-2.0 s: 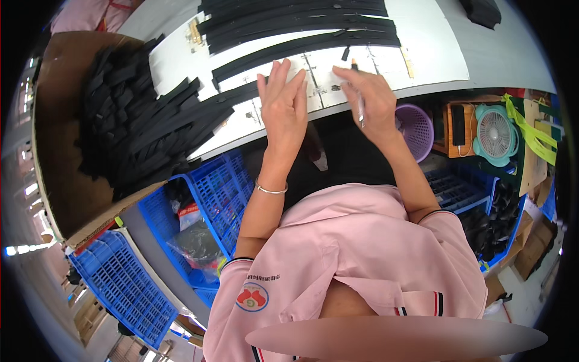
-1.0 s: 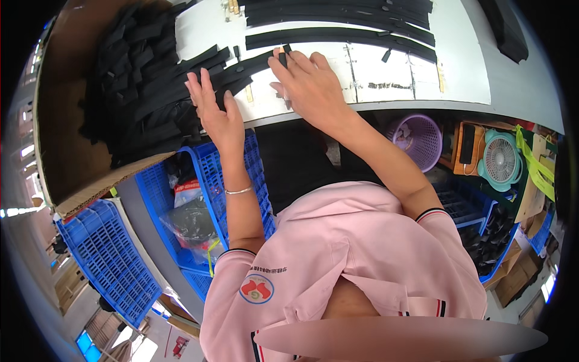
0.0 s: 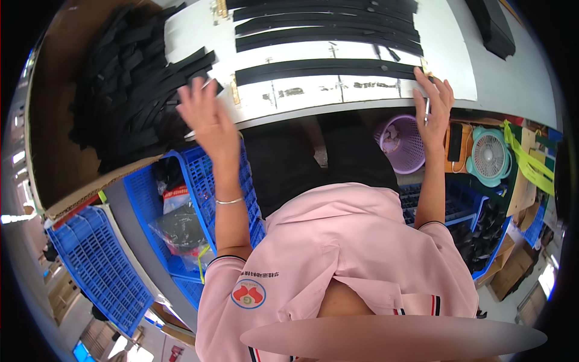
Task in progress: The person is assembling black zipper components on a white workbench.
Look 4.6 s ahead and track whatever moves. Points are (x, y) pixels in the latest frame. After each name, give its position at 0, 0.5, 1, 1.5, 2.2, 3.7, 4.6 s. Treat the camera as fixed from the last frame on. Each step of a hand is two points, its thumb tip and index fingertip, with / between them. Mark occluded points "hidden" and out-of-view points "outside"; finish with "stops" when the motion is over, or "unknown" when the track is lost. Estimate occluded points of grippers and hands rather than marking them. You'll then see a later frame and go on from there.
marking pen: (427, 101) (433, 100) (365, 73) (307, 62) (303, 70) (365, 66) (423, 66)
left hand: (222, 100)/(218, 79) (288, 112)/(272, 84) (291, 111)/(273, 84) (294, 111)/(270, 82) (294, 111)/(269, 84) (334, 104)/(329, 80) (341, 98)/(337, 78)
right hand: (414, 90)/(417, 73) (422, 88)/(421, 74) (341, 65)/(331, 53) (282, 69)/(283, 68) (281, 78)/(282, 80) (346, 61)/(345, 67) (408, 55)/(401, 60)

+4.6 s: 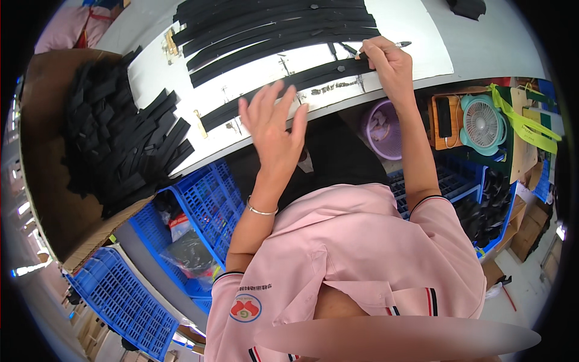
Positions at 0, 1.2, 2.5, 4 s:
marking pen: (385, 50) (371, 53) (391, 50) (314, 76)
black zipper strip: (288, 84) (286, 84) (272, 41) (272, 41)
left hand: (304, 107)/(295, 88) (343, 73)/(346, 66) (223, 99)/(220, 89) (261, 127)/(231, 105)
right hand: (365, 44)/(359, 50) (358, 56)/(358, 61) (370, 43)/(364, 39) (287, 81)/(281, 74)

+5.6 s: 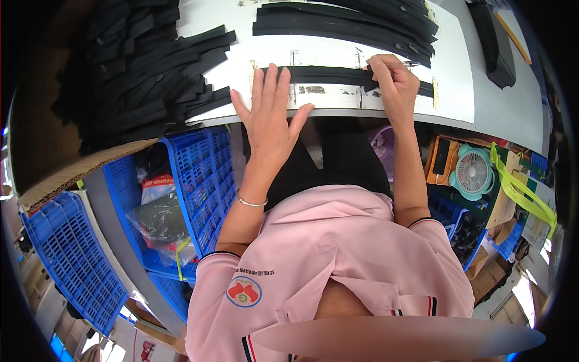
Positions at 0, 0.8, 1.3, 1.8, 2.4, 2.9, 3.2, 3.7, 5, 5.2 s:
marking pen: (393, 63) (387, 65) (383, 71) (374, 71) (431, 81) (423, 80) (424, 83) (438, 90) (442, 88) (438, 84)
black zipper strip: (347, 76) (348, 77) (347, 78) (349, 77) (351, 78) (348, 80) (347, 80) (350, 79) (351, 44) (351, 44)
left hand: (309, 106)/(285, 72) (360, 115)/(353, 79) (355, 114)/(351, 80) (353, 111)/(350, 80) (375, 116)/(374, 83) (396, 118)/(398, 90) (394, 118)/(397, 90) (392, 126)/(390, 89) (207, 124)/(209, 112) (200, 122)/(202, 109)
right hand: (370, 61)/(366, 64) (366, 62)/(365, 64) (366, 70)/(363, 72) (365, 74)/(361, 76) (416, 73)/(411, 73) (410, 74)/(407, 73) (410, 81)/(406, 82) (426, 83)/(420, 81) (426, 77)/(421, 74) (424, 76)/(418, 72)

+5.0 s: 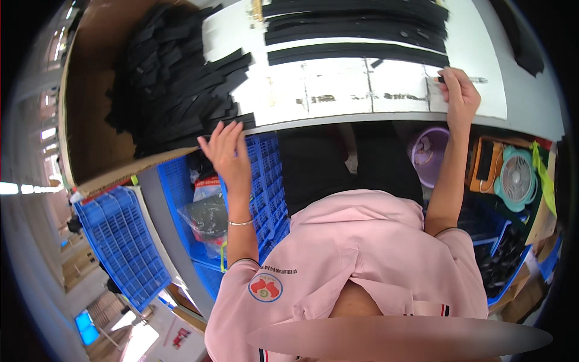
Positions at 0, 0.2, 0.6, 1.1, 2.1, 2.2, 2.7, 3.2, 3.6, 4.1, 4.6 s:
marking pen: (463, 80) (458, 76) (457, 77) (456, 77) (455, 123) (456, 123) (464, 116) (338, 65) (337, 66) (332, 74) (395, 70)
black zipper strip: (194, 138) (194, 138) (192, 131) (204, 124) (358, 77) (356, 78) (343, 84) (321, 91) (313, 91) (319, 88) (326, 84)
left hand: (240, 135)/(240, 125) (234, 134)/(234, 123) (238, 126)/(234, 111) (248, 112)/(242, 108) (339, 108)/(322, 82) (327, 105)/(307, 78) (320, 111)/(301, 86) stops
right hand: (444, 70)/(439, 67) (441, 69)/(436, 66) (440, 70)/(435, 68) (438, 69)/(433, 66) (450, 100)/(450, 87) (451, 99)/(451, 87) (447, 87)/(445, 74) (315, 67)/(313, 68) (313, 71)/(314, 69) (311, 80)/(314, 85) (370, 63)/(365, 68)

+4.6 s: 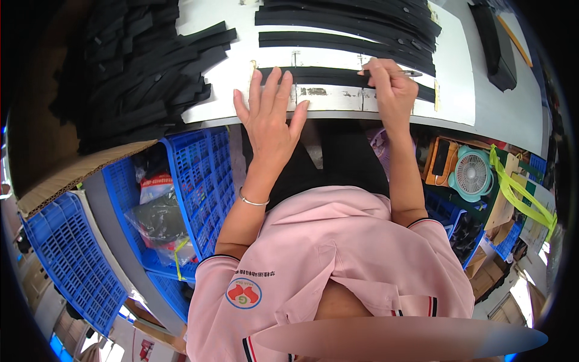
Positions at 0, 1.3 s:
left hand: (303, 104)/(290, 78) (354, 111)/(350, 84)

